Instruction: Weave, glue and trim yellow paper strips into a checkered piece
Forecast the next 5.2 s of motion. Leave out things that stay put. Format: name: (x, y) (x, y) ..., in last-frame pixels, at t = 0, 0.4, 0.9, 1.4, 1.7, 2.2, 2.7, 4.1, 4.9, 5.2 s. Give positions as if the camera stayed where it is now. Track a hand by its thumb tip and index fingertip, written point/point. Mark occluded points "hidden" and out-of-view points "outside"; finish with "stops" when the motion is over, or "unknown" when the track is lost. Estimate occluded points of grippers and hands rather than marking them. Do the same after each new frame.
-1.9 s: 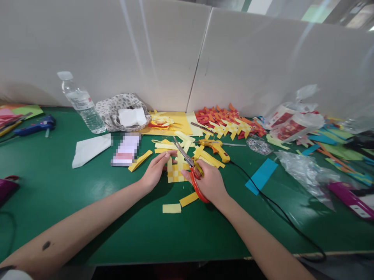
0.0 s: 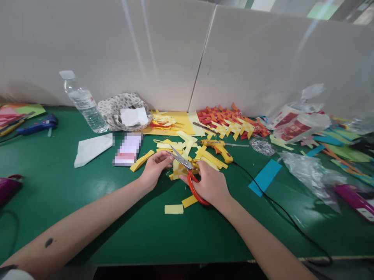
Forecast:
red and yellow handled scissors: (192, 168) (191, 168) (191, 167) (194, 167) (191, 168) (191, 169) (190, 168) (203, 158) (198, 161) (197, 162)
woven yellow checkered paper piece: (179, 167) (179, 167) (179, 167) (178, 167) (175, 160) (177, 163) (177, 164) (179, 168) stops
left hand: (174, 157)/(172, 157) (174, 157)/(172, 157) (173, 155)/(173, 155) (170, 152)/(169, 152) (167, 150)/(165, 150) (170, 152)/(168, 153) (175, 157)/(173, 158) (173, 161)/(169, 153) (174, 166)/(171, 155) (174, 166)/(171, 155)
right hand: (183, 174)/(194, 168) (183, 175)/(196, 173) (184, 173)/(198, 176) (186, 173)/(200, 176) (185, 175)/(201, 178) (185, 175)/(200, 179) (184, 175)/(199, 178) (194, 164)/(202, 167) (197, 164)/(199, 162) (194, 168)/(197, 163)

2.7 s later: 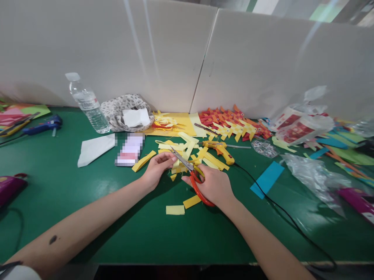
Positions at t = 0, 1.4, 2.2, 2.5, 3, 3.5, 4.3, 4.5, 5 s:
red and yellow handled scissors: (192, 169) (204, 160) (200, 163) (198, 163) (196, 165) (192, 167) (199, 162) (194, 167) (193, 165)
woven yellow checkered paper piece: (179, 165) (181, 169) (179, 169) (180, 170) (178, 170) (176, 172) (178, 168) stops
left hand: (177, 158)/(174, 159) (175, 162)/(171, 154) (175, 167)/(172, 156) (176, 167)/(173, 156) (175, 167)/(173, 156) (175, 167)/(173, 156) (172, 163)/(170, 154) stops
right hand: (185, 176)/(201, 179) (196, 165)/(203, 168) (199, 165)/(200, 163) (195, 169)/(199, 164) (191, 170)/(196, 164) (190, 171)/(193, 165) (194, 167)/(198, 162) (187, 174)/(193, 167) (189, 171)/(194, 168)

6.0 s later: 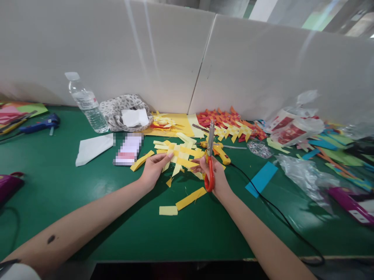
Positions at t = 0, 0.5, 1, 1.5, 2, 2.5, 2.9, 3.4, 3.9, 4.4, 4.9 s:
red and yellow handled scissors: (209, 154) (208, 154) (207, 154) (212, 153) (202, 157) (212, 152) (199, 158) (193, 162) stops
woven yellow checkered paper piece: (181, 157) (186, 163) (186, 167) (188, 163) (183, 159) (172, 155) (166, 150) (169, 149) (192, 170) (206, 154) (203, 155)
left hand: (173, 155)/(175, 156) (175, 156)/(178, 164) (179, 159)/(178, 164) (177, 159)/(179, 155) (183, 165)/(183, 164) (180, 161)/(178, 155) (165, 151)/(170, 156) (166, 152)/(168, 155) (186, 174)/(185, 176) (192, 191)/(187, 185) (189, 180)/(184, 177)
right hand: (197, 158)/(201, 160) (191, 167)/(203, 164) (192, 170)/(202, 165) (195, 165)/(204, 162) (187, 171)/(198, 165) (198, 157)/(205, 160) (194, 168)/(198, 161) (195, 163)/(203, 155) (192, 164)/(193, 164) (206, 154)/(215, 149) (203, 156)/(212, 150)

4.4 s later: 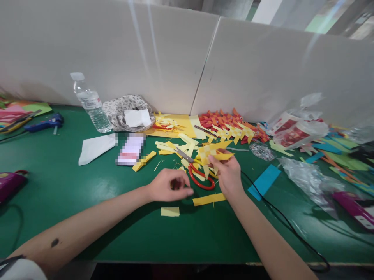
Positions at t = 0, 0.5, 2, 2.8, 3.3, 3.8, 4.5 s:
woven yellow checkered paper piece: (208, 156) (206, 157) (188, 174) (191, 172) (187, 170) (174, 152) (167, 149)
clear dish of googly eyes: (261, 152) (261, 152) (261, 152) (283, 158) (271, 148) (254, 153) (167, 171)
left hand: (194, 192)/(189, 187) (191, 181)/(186, 178) (178, 177)/(174, 183) (182, 178)/(176, 182) (180, 174)/(173, 179) (169, 160)/(164, 165) (159, 154)/(160, 159)
right hand: (208, 156)/(218, 150) (205, 157)/(214, 151) (186, 178)/(190, 165) (250, 150)/(252, 146) (265, 158)/(260, 154) (253, 161)/(251, 158) (175, 178)/(175, 173)

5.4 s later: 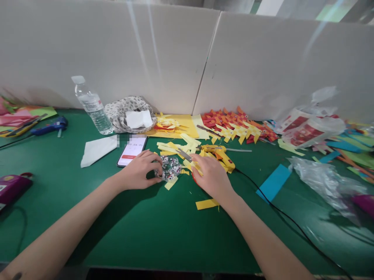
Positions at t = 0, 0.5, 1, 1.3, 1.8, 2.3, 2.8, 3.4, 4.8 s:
left hand: (161, 179)/(161, 176) (161, 168)/(162, 169) (158, 178)/(160, 174) (157, 178)/(161, 175) (158, 177)/(159, 173) (158, 176)/(158, 175) (164, 176)/(164, 180) (164, 176)/(166, 175) (164, 170)/(162, 171)
right hand: (196, 166)/(190, 156) (186, 174)/(185, 176) (186, 172)/(183, 168) (186, 173)/(182, 169) (185, 173)/(181, 169) (185, 173)/(181, 170) (178, 176)/(176, 179) (181, 177)/(177, 180) (182, 182)/(171, 178)

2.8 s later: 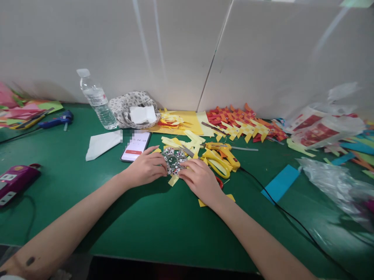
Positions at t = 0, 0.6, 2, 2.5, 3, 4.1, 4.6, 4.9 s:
left hand: (166, 172)/(166, 176) (167, 172)/(169, 171) (167, 166)/(165, 167) (170, 176)/(169, 174) (170, 175)/(169, 179) (172, 178)/(169, 182) stops
right hand: (180, 173)/(179, 176) (183, 173)/(180, 177) (185, 179)/(173, 174) (177, 177)/(173, 174) (179, 180)/(175, 174) (183, 184)/(179, 180) (179, 182)/(176, 180) (180, 180)/(177, 181)

